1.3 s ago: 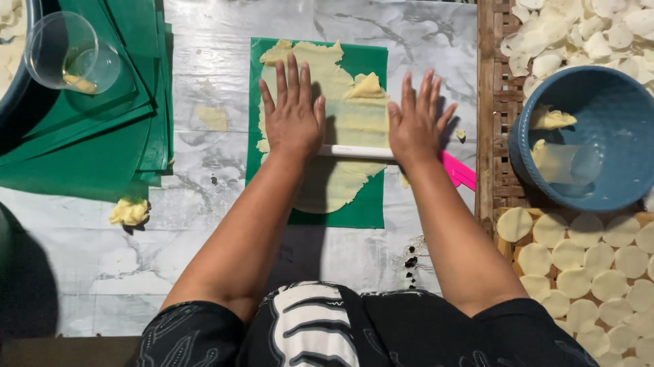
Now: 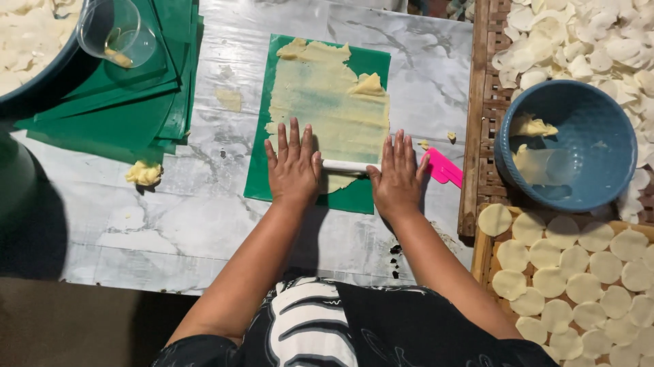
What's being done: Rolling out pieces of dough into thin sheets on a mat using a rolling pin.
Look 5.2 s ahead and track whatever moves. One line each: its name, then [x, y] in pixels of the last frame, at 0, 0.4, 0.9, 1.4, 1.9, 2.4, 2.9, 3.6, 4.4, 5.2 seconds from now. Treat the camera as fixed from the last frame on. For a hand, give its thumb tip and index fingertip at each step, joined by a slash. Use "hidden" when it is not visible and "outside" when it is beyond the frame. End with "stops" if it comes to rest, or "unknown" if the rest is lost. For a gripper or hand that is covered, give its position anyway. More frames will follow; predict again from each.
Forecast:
white rolling pin: [347, 166] [350, 132] [347, 139] [359, 140] [358, 98] [358, 115] [357, 92] [356, 98] [363, 82] [361, 82]
left hand: [320, 154]/[308, 127] [324, 86]/[308, 59] [325, 97]/[312, 71] [325, 145]/[330, 122] [340, 67]/[331, 46] [337, 107]/[330, 80] [338, 56]/[329, 34] [336, 66]/[329, 44] [341, 58]/[332, 31] [338, 76]/[333, 51]
right hand: [367, 166]/[388, 138] [375, 101]/[390, 76] [375, 116]/[385, 91] [392, 155]/[385, 137] [376, 77]/[395, 57] [371, 116]/[398, 91] [376, 60]/[394, 39] [373, 80]/[393, 58] [382, 96]/[386, 71] [370, 99]/[390, 71]

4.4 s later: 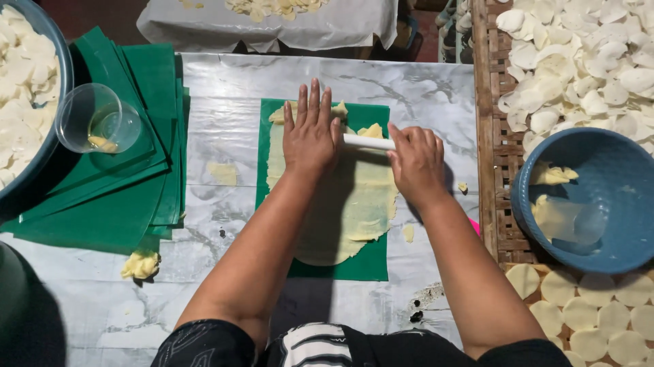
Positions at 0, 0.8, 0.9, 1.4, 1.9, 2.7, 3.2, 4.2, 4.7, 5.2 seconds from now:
white rolling pin: [366, 142] [363, 142] [364, 154] [360, 134] [357, 158] [355, 189] [350, 215] [345, 210] [350, 224] [351, 214]
left hand: [340, 120]/[328, 91] [339, 139]/[331, 111] [335, 159]/[329, 130] [336, 116]/[327, 88] [324, 116]/[310, 84] [323, 159]/[307, 126] [322, 207]/[308, 177] [317, 203]/[308, 172] [325, 197]/[313, 165] [330, 181]/[313, 150]
right hand: [388, 154]/[390, 128] [375, 158]/[394, 126] [375, 178]/[393, 146] [373, 128]/[396, 100] [392, 128]/[406, 104] [386, 157]/[404, 131] [360, 219]/[382, 184] [363, 218]/[380, 186] [371, 209]/[383, 179] [371, 193]/[389, 164]

